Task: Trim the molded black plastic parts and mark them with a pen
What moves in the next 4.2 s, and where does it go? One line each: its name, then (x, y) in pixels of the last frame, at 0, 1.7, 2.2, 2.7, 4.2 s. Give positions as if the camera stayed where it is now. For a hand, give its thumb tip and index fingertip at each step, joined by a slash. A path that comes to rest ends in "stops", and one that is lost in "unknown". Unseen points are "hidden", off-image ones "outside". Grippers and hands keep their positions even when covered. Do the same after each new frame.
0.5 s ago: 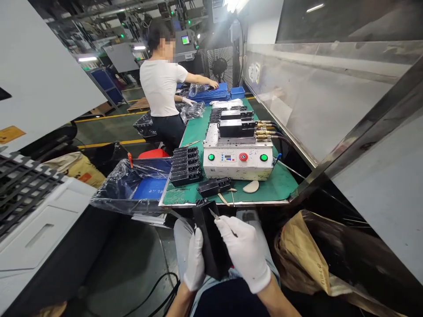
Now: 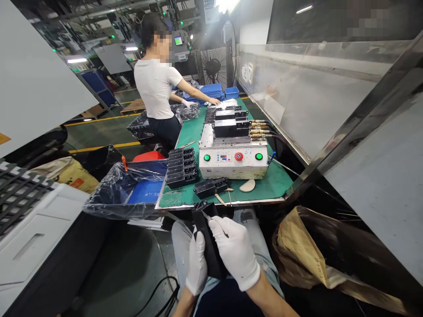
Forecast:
black molded plastic housing: (209, 241) hidden (211, 249) hidden (213, 222)
trimming knife with pale handle: (208, 217) (211, 208) (212, 209) (209, 229) (224, 251)
right hand: (213, 221)/(208, 231) (213, 206)/(226, 220) (214, 207)/(225, 219) (214, 227)/(224, 238) (223, 246)/(236, 263)

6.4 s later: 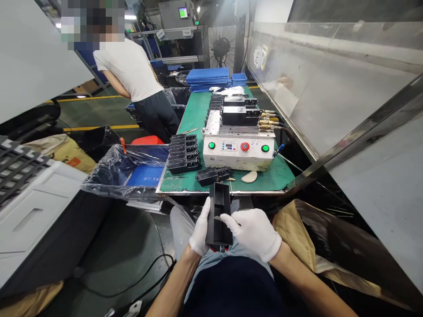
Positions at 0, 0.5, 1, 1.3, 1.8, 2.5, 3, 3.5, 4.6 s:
black molded plastic housing: (220, 215) (202, 210) (205, 222) (207, 229) (216, 224) (218, 228) (214, 229) (212, 228) (195, 202)
trimming knife with pale handle: (220, 218) (234, 203) (251, 179) stops
blue marker pen: (280, 148) (280, 148) (284, 148) (292, 143) (240, 176) (212, 177) (195, 201) (191, 217) (212, 247)
left hand: (210, 198)/(226, 203) (196, 200)/(205, 200) unknown
right hand: (223, 216)/(236, 229) (237, 202)/(241, 208) (268, 158)/(278, 156) (287, 141)/(282, 151) (238, 178)/(234, 193) (226, 177)/(224, 192) (215, 197)/(217, 214) (215, 208)/(214, 224) (219, 241)/(211, 239)

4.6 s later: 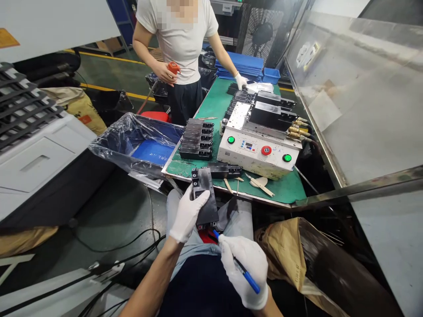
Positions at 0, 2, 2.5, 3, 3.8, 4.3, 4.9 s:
black molded plastic housing: (204, 195) hidden (186, 227) (198, 237) (198, 160) (196, 145) (196, 145)
black molded plastic housing: (225, 171) (225, 171) (225, 171) (225, 171) (225, 171) (225, 171) (207, 177)
blue marker pen: (238, 263) (256, 191) (257, 193) (262, 189) (285, 230) (279, 229) (241, 239)
right hand: (223, 242)/(217, 240) (246, 177)/(238, 188) (248, 178)/(240, 189) (255, 175)/(244, 185) (282, 217)/(272, 221) (274, 217)/(265, 219) (237, 230)/(229, 217)

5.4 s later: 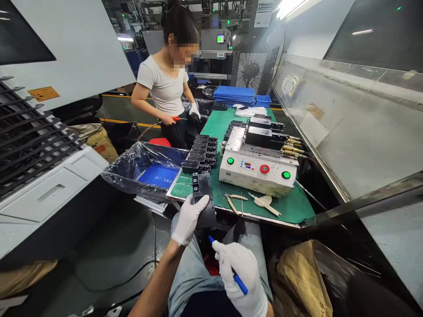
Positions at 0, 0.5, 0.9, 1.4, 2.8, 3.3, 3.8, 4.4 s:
black molded plastic housing: (204, 200) (195, 203) (185, 206) (187, 209) hidden (212, 259) (217, 252) (216, 243)
blue marker pen: (229, 266) (228, 266) (225, 270) (225, 282) (269, 211) (261, 210) (250, 211) (240, 232)
right hand: (224, 255)/(212, 246) (225, 256)/(212, 246) (221, 257)/(207, 253) (219, 267)/(205, 263) (258, 197)/(247, 205) (250, 197)/(242, 210) (238, 199)/(233, 212) (226, 220)/(221, 235)

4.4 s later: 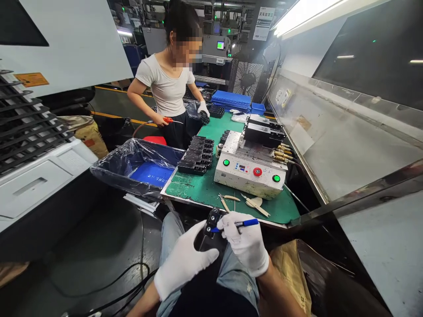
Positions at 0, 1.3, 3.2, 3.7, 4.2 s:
black molded plastic housing: (211, 238) (198, 170) stops
blue marker pen: (235, 225) (311, 181) (312, 205) hidden hidden
black molded plastic housing: (263, 136) (263, 136) (199, 198) hidden hidden
black molded plastic housing: (265, 123) (265, 123) (201, 181) hidden hidden
left hand: (216, 250)/(215, 221) (195, 174)/(196, 168) (195, 182)/(197, 176) unknown
right hand: (223, 215)/(217, 228) (305, 180)/(301, 179) (200, 206)/(204, 192) unknown

